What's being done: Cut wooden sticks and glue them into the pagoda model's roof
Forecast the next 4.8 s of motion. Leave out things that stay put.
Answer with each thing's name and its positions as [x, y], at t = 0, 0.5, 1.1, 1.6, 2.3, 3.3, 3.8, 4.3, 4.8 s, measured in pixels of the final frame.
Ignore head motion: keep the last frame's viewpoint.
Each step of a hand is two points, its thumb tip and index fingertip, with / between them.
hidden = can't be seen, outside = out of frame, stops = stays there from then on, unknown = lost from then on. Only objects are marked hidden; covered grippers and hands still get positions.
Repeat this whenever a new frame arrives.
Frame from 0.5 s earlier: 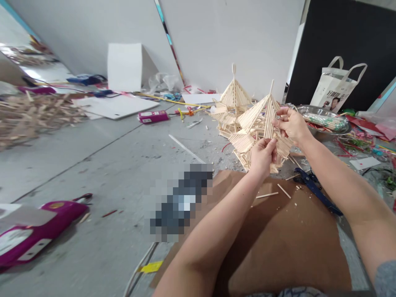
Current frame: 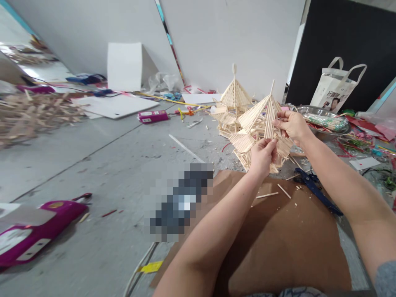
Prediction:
thin wooden stick: [274, 128] [274, 128] [301, 144] [286, 174] [289, 189] [276, 180] [285, 189] [284, 187] [280, 185]
blue pipe cutter: [317, 190] [317, 190] [317, 190] [317, 190] [319, 190] [323, 185] [322, 202] [323, 201] [304, 198]
left hand: [278, 138]/[273, 148] [278, 137]/[275, 146] [299, 153]/[297, 162] [283, 183]/[281, 188] [285, 194]/[285, 197] [280, 184]/[281, 189] [292, 190]/[288, 200] [286, 188]/[284, 195] [283, 190]/[284, 188]
right hand: [267, 121]/[275, 118] [268, 122]/[275, 119] [312, 166]/[314, 175] [300, 187]/[301, 189] [309, 185]/[314, 183] [321, 189]/[317, 185] [317, 199]/[301, 188] [314, 203]/[298, 189] [305, 201]/[297, 181]

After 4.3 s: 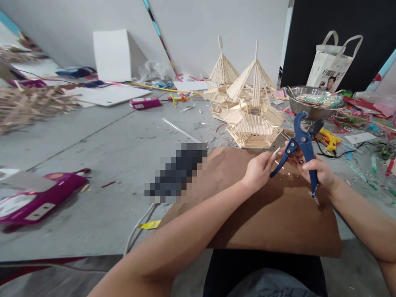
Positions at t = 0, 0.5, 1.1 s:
blue pipe cutter: [302, 147] [288, 155] [287, 159]
left hand: [275, 155]/[274, 164] [270, 154]/[273, 155] [274, 159]/[276, 160]
right hand: [301, 165]/[286, 154] [295, 169]/[287, 150] [294, 173]/[285, 156]

